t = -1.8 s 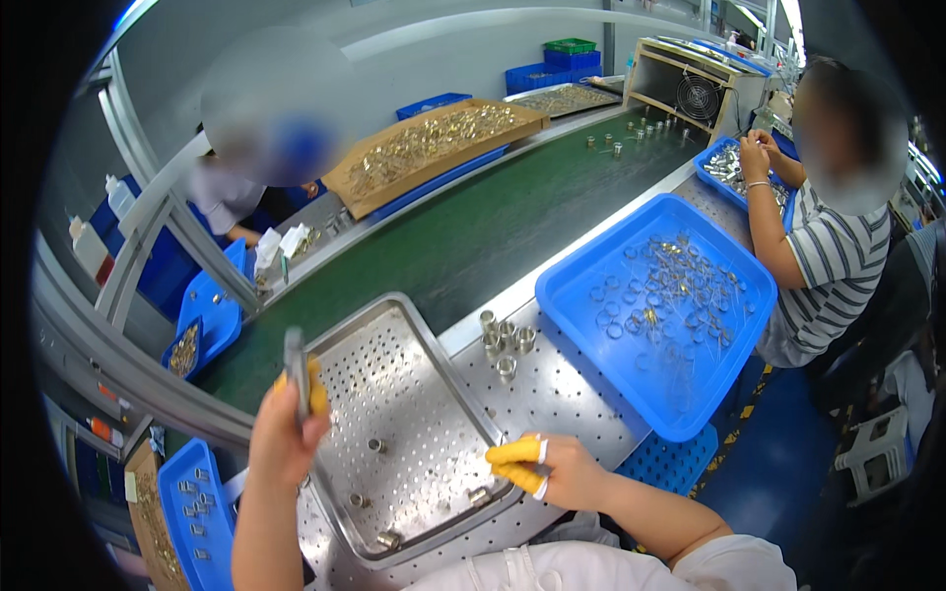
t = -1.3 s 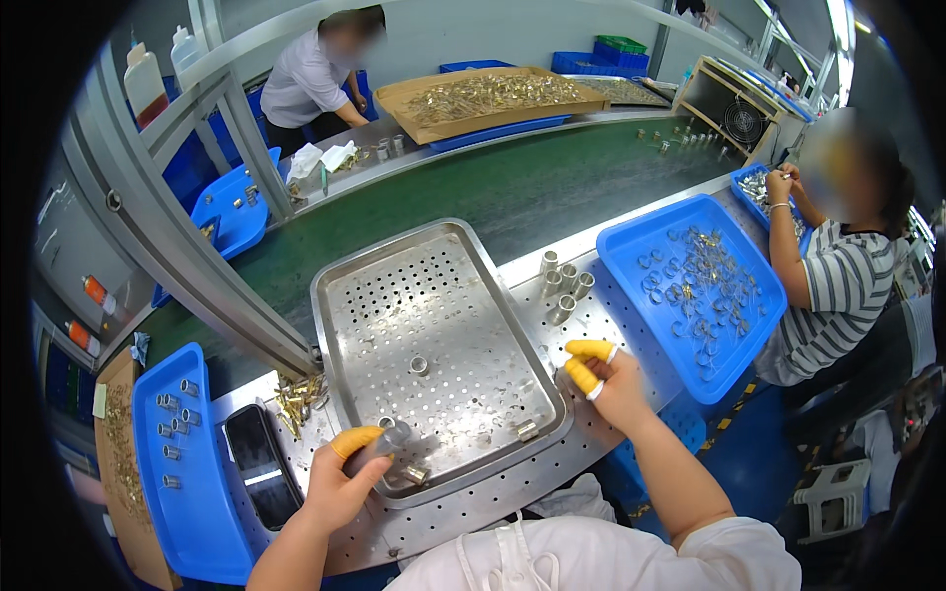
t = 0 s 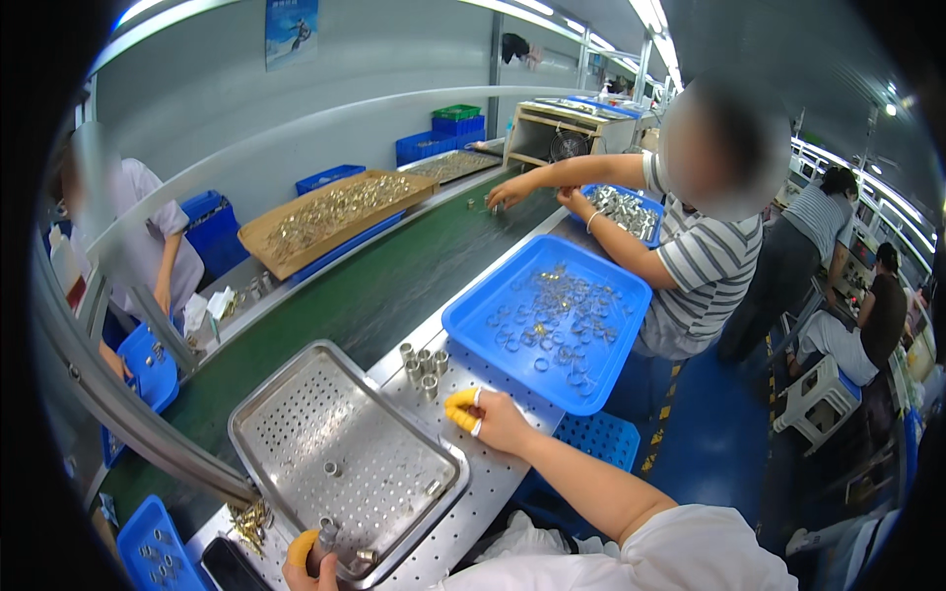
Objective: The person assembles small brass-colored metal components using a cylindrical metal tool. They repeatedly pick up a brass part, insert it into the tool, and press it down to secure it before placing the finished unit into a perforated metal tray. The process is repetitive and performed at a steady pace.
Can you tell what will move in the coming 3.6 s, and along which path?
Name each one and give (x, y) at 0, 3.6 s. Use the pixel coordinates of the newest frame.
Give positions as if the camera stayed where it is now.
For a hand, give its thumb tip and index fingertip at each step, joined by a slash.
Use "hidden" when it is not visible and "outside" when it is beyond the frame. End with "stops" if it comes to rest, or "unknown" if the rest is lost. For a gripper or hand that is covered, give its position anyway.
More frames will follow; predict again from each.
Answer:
cylindrical metal tool: (322, 542) (360, 545)
left hand: (334, 559)/(319, 536) (369, 554)/(353, 531)

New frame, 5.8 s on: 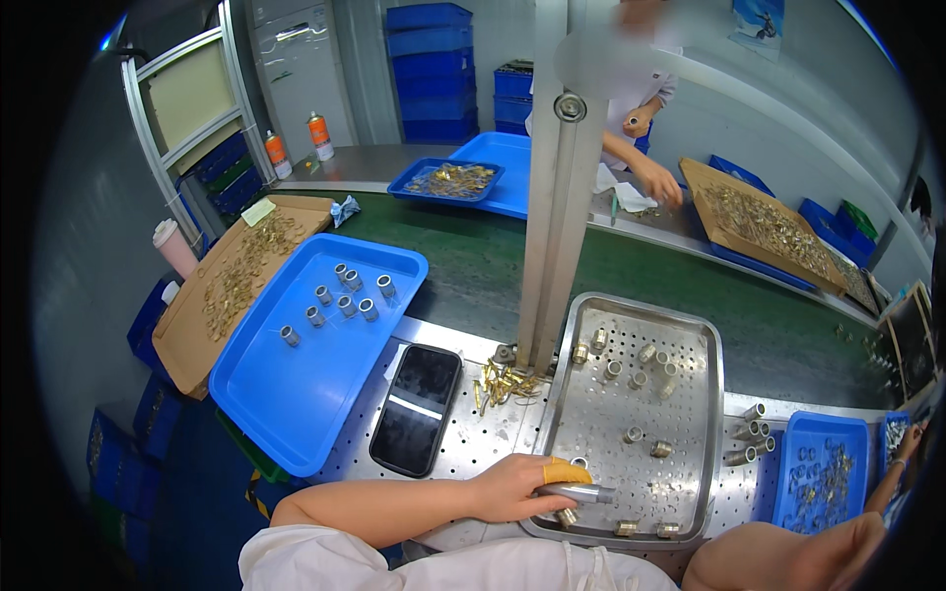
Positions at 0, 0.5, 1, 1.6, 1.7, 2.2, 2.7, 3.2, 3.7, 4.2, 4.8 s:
cylindrical metal tool: (573, 492) (576, 492) (565, 492) (556, 490) (555, 489) (553, 489) (551, 487) (525, 465) (516, 459) hidden hidden
left hand: (569, 506)/(583, 480) (571, 506)/(585, 478) (562, 505)/(578, 478) (555, 506)/(569, 480) (552, 504)/(567, 480) (549, 505)/(561, 478) (548, 503)/(559, 478) (521, 479)/(540, 459) (513, 468)/(530, 453) (530, 482)/(538, 471) (526, 498)/(538, 486)

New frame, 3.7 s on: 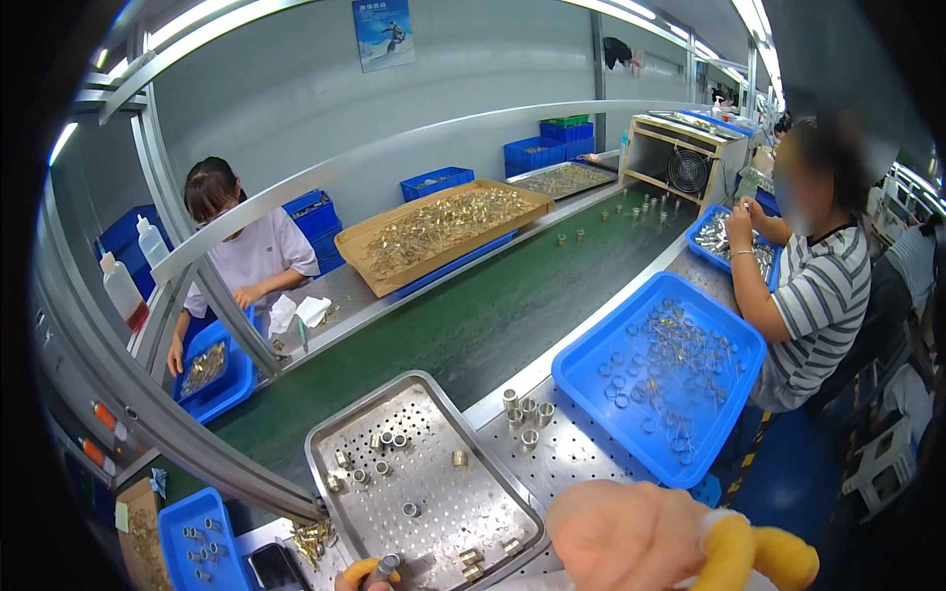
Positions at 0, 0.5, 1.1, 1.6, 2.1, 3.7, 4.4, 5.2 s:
left hand: (384, 580)/(385, 563) (400, 583)/(398, 571) outside/(401, 583) stops
right hand: outside outside/(350, 581) (407, 583)/(417, 564) (398, 582)/(412, 560) (397, 579)/(411, 558) (395, 578)/(405, 559) (400, 575)/(410, 559) (398, 569)/(406, 553)

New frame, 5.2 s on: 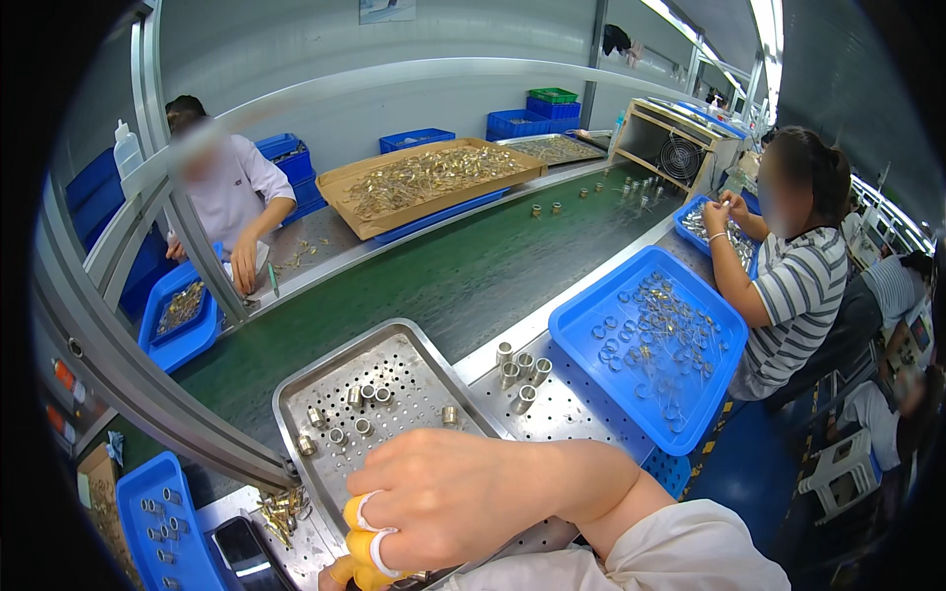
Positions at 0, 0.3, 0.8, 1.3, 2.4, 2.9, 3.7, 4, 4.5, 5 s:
cylindrical metal tool: hidden hidden hidden hidden hidden (381, 589) (361, 546) (357, 545) (358, 551) (390, 511)
left hand: (386, 583)/(380, 565) (387, 584)/(380, 562) (387, 585)/(380, 561) (387, 585)/(381, 564) outside/(365, 580) outside/(368, 570) (363, 566)/(362, 545) (362, 560)/(362, 543) (364, 565)/(357, 539) (394, 526)/(381, 503)
right hand: (405, 556)/(414, 535) (408, 551)/(419, 531) (409, 549)/(422, 528) (401, 552)/(410, 529) (365, 557)/(373, 549) (365, 544)/(372, 538) (386, 493)/(380, 484) (445, 428)/(432, 427) (457, 384)/(439, 364) (530, 230)/(530, 221)

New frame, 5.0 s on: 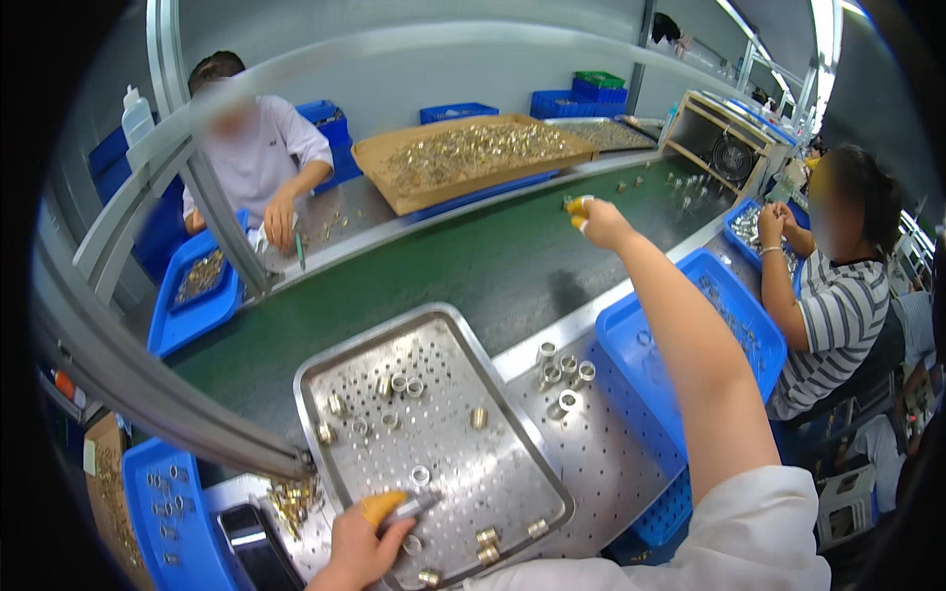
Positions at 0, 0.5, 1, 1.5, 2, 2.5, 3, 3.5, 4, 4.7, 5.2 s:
cylindrical metal tool: (408, 510) (415, 524) (414, 516) (399, 516) (408, 525) (415, 529) (415, 530) (425, 530) (428, 538) (406, 516) (409, 523)
metal sleeve with brass ring: (568, 202) (546, 251) (505, 339) (430, 487) (433, 499) (435, 505) (436, 506) (453, 510) (459, 523) (443, 478) (443, 478)
left hand: (410, 526)/(399, 501) (413, 540)/(408, 514) (413, 532)/(406, 506) (409, 531)/(394, 505) (422, 535)/(408, 510) (425, 540)/(411, 516) (428, 543)/(412, 519) (431, 544)/(412, 519) (440, 546)/(420, 520) (418, 532)/(384, 498) (424, 535)/(392, 502)
right hand: (575, 222)/(575, 212) (571, 210)/(570, 206) (516, 254)/(512, 246) (457, 491)/(444, 477) (448, 502)/(438, 479) (458, 516)/(436, 492) (459, 516)/(434, 485) (469, 524)/(446, 496) (464, 541)/(435, 513) (476, 426)/(464, 400) (579, 234)/(579, 217)

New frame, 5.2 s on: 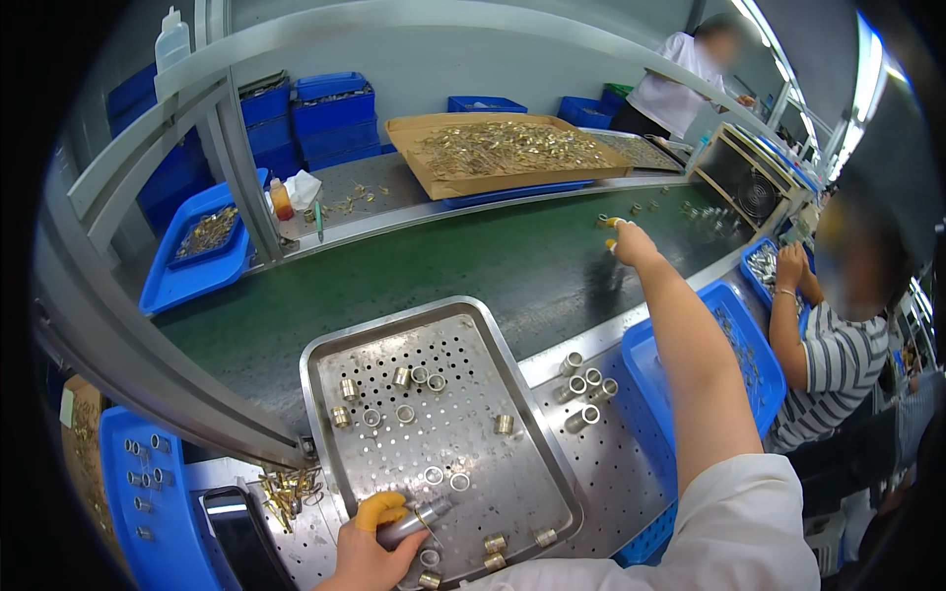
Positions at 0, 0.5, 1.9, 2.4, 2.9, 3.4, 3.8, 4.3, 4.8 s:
cylindrical metal tool: (412, 522) (426, 534) (416, 554) (422, 552) (420, 551) (423, 552) (424, 553) (423, 558) (415, 545)
metal sleeve with brass ring: (602, 220) hidden (405, 535) (413, 535) (410, 536) (421, 535) (422, 539) (431, 547) (434, 501)
left hand: (426, 536)/(397, 499) (435, 547)/(410, 513) (431, 566)/(400, 528) (429, 566)/(402, 529) (429, 565)/(410, 530) (427, 565)/(411, 530) (428, 566)/(411, 530) (439, 566)/(413, 525) (427, 561)/(386, 532)
right hand: (611, 244)/(613, 227) (605, 228)/(603, 224) (466, 544)/(449, 517) (466, 540)/(450, 508) (470, 541)/(448, 523) (469, 537)/(460, 510) (473, 549)/(451, 522) (466, 566)/(437, 533) (486, 490)/(467, 459)

